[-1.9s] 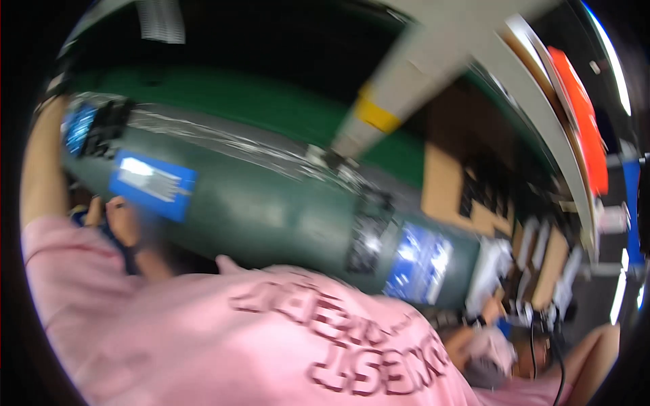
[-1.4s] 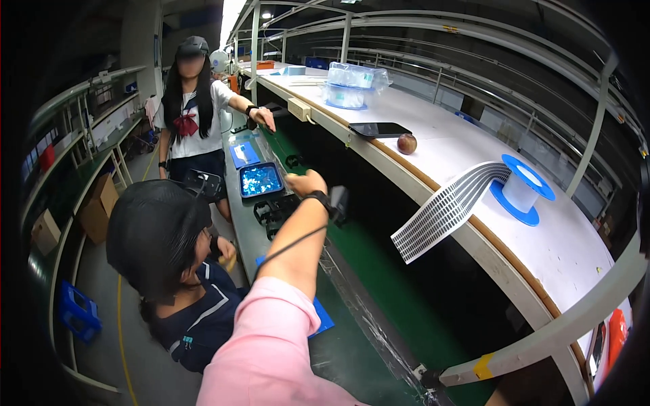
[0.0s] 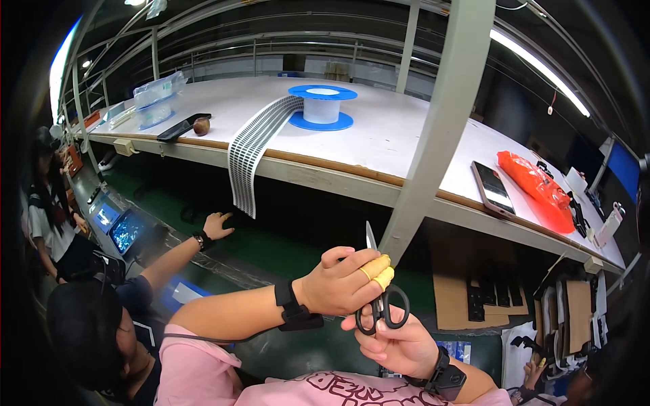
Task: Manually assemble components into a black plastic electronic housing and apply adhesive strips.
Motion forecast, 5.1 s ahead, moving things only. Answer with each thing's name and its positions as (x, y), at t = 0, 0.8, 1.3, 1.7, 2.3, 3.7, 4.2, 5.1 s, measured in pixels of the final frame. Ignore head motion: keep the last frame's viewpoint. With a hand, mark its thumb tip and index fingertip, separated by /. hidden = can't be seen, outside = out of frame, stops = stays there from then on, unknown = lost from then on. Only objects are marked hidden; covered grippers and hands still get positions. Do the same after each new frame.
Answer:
black-handled scissors: (379, 289) (430, 304) (441, 318) (400, 276) (387, 98) (337, 306) (319, 311) (300, 316)
white strip of black adhesive pads: (246, 162) (246, 162) (246, 162) (277, 203) (311, 264) (237, 332) (219, 335) (194, 341)
blue spool of adhesive pads: (322, 108) (322, 108) (322, 108) (322, 108) (348, 109) (333, 107) stops
left hand: (378, 287)/(381, 274) (307, 93)/(314, 55) (318, 115)/(309, 109) (313, 201)/(313, 196) (320, 237)/(325, 231) (300, 304)/(311, 296) (295, 308)/(304, 298) (284, 311)/(293, 297)
right hand: (385, 320)/(362, 311) (432, 344)/(403, 333) (443, 351)/(409, 348) (369, 306)/(373, 287) (359, 116)/(377, 133) (356, 327)/(366, 311) (349, 324)/(378, 317) (336, 337)/(376, 319)

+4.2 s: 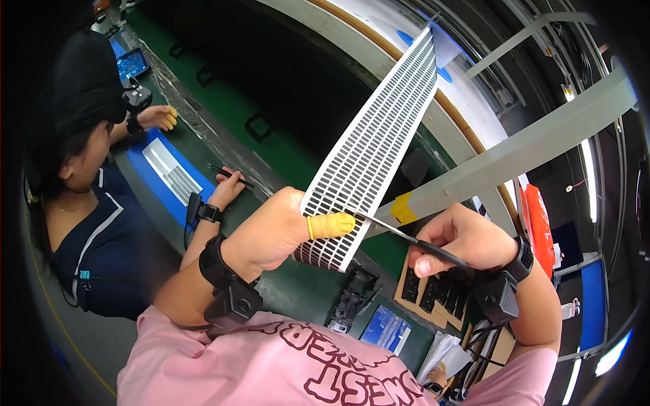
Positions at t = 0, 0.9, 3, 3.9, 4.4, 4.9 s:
black-handled scissors: (408, 239) (397, 238) (412, 266) (502, 114) hidden hidden
white strip of black adhesive pads: (327, 242) (303, 249) (307, 261) (463, 86) (431, 343) (378, 359)
left hand: (347, 220)/(355, 211) (338, 219)/(349, 205) (318, 249)/(314, 242) (515, 42)/(507, 59) (453, 312)/(454, 315) (402, 323)/(403, 320)
right hand: (415, 267)/(429, 270) (404, 278)/(435, 271) (411, 285)/(416, 293) (529, 132)/(523, 131) (411, 366)/(409, 354) (377, 375)/(386, 365)

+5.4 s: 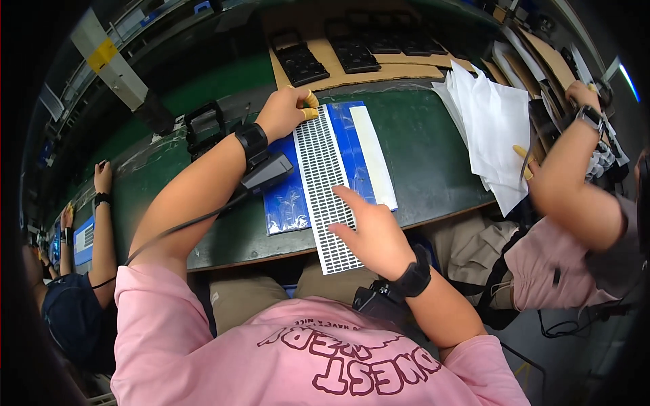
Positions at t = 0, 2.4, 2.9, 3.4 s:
white strip of black adhesive pads: (327, 190) (317, 178) stops

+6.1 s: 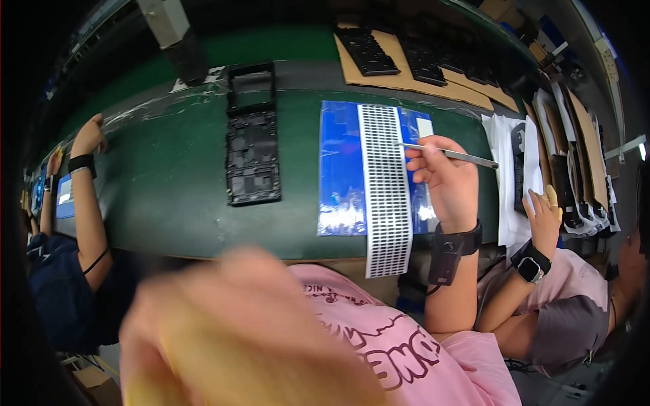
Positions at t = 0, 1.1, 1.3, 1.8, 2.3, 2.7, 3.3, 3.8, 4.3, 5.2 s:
metal tweezers: (449, 154) (443, 135) (442, 142) (437, 134) (437, 137) (436, 134) (404, 135) (397, 117) (395, 117) (393, 114)
black plastic housing: (252, 142) (298, 111) (293, 117) (300, 123) (309, 132) (307, 129) (340, 131) (342, 131) (341, 128) (335, 127)
left hand: (212, 299)/(226, 260) (279, 85)/(278, 72) (270, 90)/(278, 76) (270, 90)/(283, 83) (285, 100)/(297, 94) (273, 92)/(296, 90) (292, 90)/(324, 81) (296, 88)/(328, 82) (296, 91)/(326, 80) (290, 92)/(319, 79)
right hand: (433, 142)/(422, 138) (426, 131)/(416, 130) (421, 148)/(413, 137) (423, 130)/(413, 128) (418, 138)/(420, 134) (418, 135)/(418, 130) (394, 154)/(406, 126) (393, 136)/(405, 108) (389, 135)/(399, 107) (383, 132)/(391, 105)

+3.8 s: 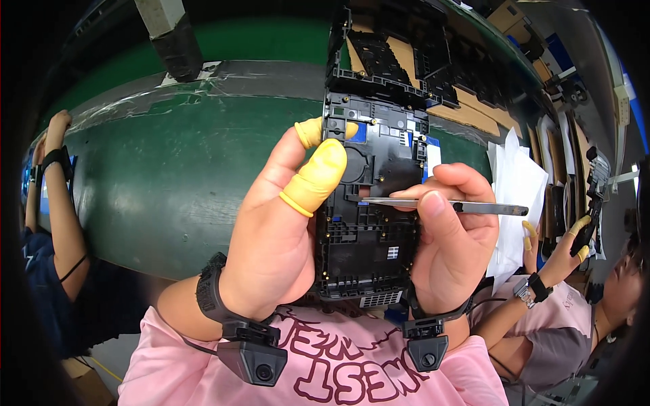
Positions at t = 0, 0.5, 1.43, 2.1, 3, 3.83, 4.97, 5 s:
metal tweezers: (445, 205) (442, 203) (443, 200) (477, 198) (455, 185) (454, 233) (476, 202) (476, 193)
black plastic housing: (372, 188) (371, 187) (366, 186) (282, 37) (265, 27) (265, 27) hidden hidden
black plastic housing: (378, 57) (378, 57) (378, 57) (378, 57) (354, 145) (375, 194) (340, 175) (332, 170)
left hand: (328, 136)/(363, 123) (329, 142)/(361, 121) (323, 143)/(354, 120) (287, 16)/(278, 12) (314, 109)/(325, 97) (352, 173)/(358, 142) (332, 231)/(311, 125) (320, 225)/(297, 119)
right hand: (426, 204)/(442, 168) (422, 201)/(436, 165) (416, 197)/(427, 161) (466, 191)/(461, 177) (440, 178)/(438, 177) (443, 232)/(450, 212) (465, 192)/(465, 176) (473, 181)/(472, 168)

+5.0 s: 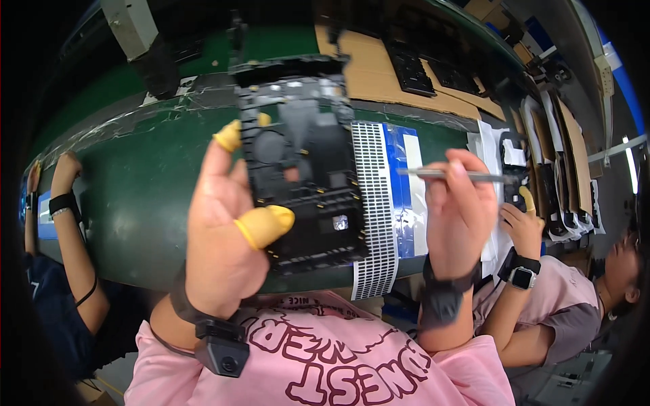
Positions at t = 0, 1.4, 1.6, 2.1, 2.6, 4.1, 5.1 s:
metal tweezers: (455, 176) (417, 192) (417, 192) (417, 192) (475, 186) (428, 163) (405, 225)
black plastic housing: (300, 164) (342, 183) (340, 182) (340, 183) (270, 37) hidden hidden
black plastic housing: hidden hidden hidden hidden hidden (246, 176) (328, 203)
left hand: (290, 218)/(263, 120) (301, 153)/(322, 126) (295, 154)/(319, 123) (288, 153)/(309, 124) (258, 18)/(264, 16) (206, 156)/(225, 130) (286, 161)/(309, 136)
right hand: (450, 163)/(449, 150) (406, 186)/(408, 163) unknown

